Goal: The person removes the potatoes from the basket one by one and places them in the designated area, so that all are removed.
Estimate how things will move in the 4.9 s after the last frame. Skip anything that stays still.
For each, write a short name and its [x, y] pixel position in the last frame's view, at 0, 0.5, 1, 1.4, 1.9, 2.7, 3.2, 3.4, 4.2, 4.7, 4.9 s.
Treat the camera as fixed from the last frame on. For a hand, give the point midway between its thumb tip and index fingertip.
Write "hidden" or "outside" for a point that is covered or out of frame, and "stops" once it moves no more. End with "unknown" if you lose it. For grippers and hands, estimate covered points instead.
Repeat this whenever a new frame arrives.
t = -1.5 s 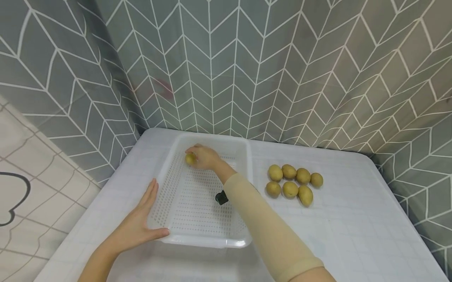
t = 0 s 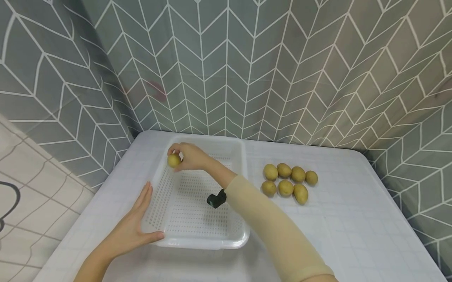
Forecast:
small round yellow potato: [174, 160] [176, 150] [195, 146] [219, 152] [240, 159] [268, 165] [281, 167] [288, 170] [311, 172] [321, 176] [322, 178]
right hand: [168, 164] [170, 152] [190, 148] [214, 153] [236, 160] [265, 167] [278, 169] [284, 171] [308, 173] [318, 177] [319, 179]

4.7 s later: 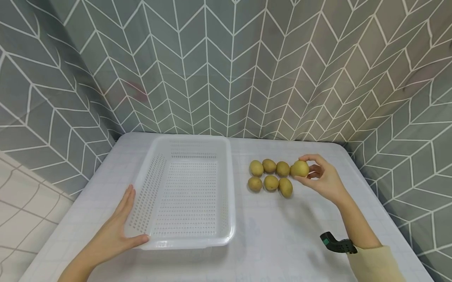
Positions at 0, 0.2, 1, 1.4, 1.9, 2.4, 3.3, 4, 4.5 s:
small round yellow potato: [301, 169] [302, 171] [300, 186] stops
right hand: [299, 170] [301, 173] [299, 188] [296, 188] [297, 188] [291, 186] [250, 171] [226, 153] [218, 144]

